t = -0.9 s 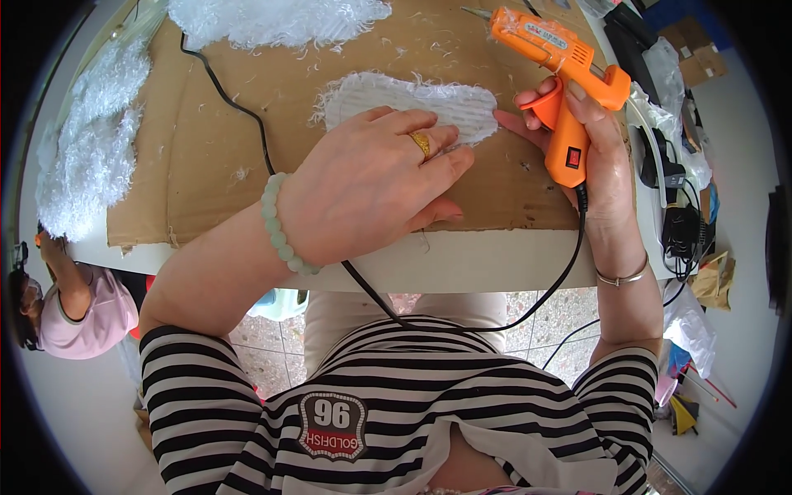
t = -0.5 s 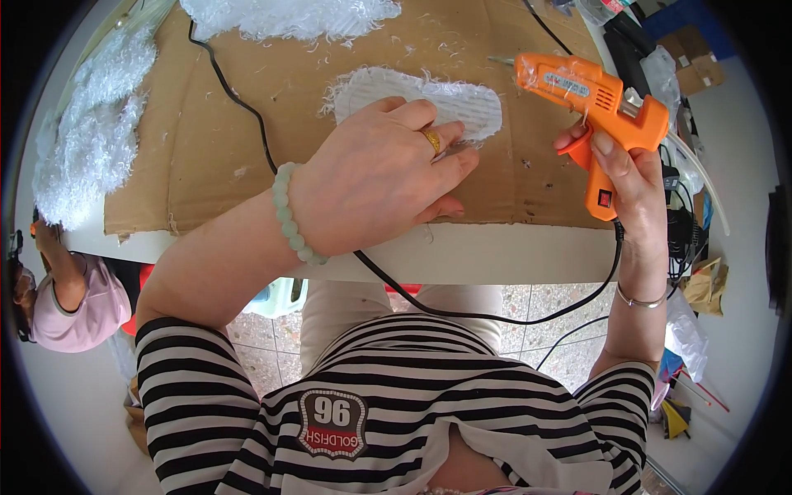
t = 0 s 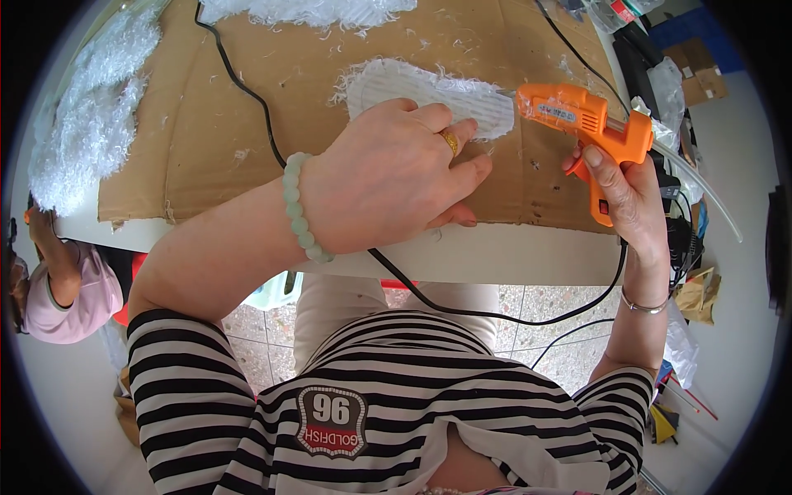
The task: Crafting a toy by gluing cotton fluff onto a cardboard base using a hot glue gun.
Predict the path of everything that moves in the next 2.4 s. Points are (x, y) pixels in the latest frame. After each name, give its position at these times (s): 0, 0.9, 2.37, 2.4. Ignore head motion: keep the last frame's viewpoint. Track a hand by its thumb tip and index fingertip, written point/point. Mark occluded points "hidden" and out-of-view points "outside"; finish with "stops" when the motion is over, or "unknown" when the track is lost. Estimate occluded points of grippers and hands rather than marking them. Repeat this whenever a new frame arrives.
orange hot glue gun: (592, 120) (574, 113) (531, 69) (534, 71)
left hand: (448, 214)/(473, 162) (441, 219)/(467, 165) (440, 222)/(453, 175) (445, 219)/(451, 174)
right hand: (588, 151)/(577, 132) (567, 146)/(563, 135) (534, 104)/(523, 75) (536, 110)/(525, 78)

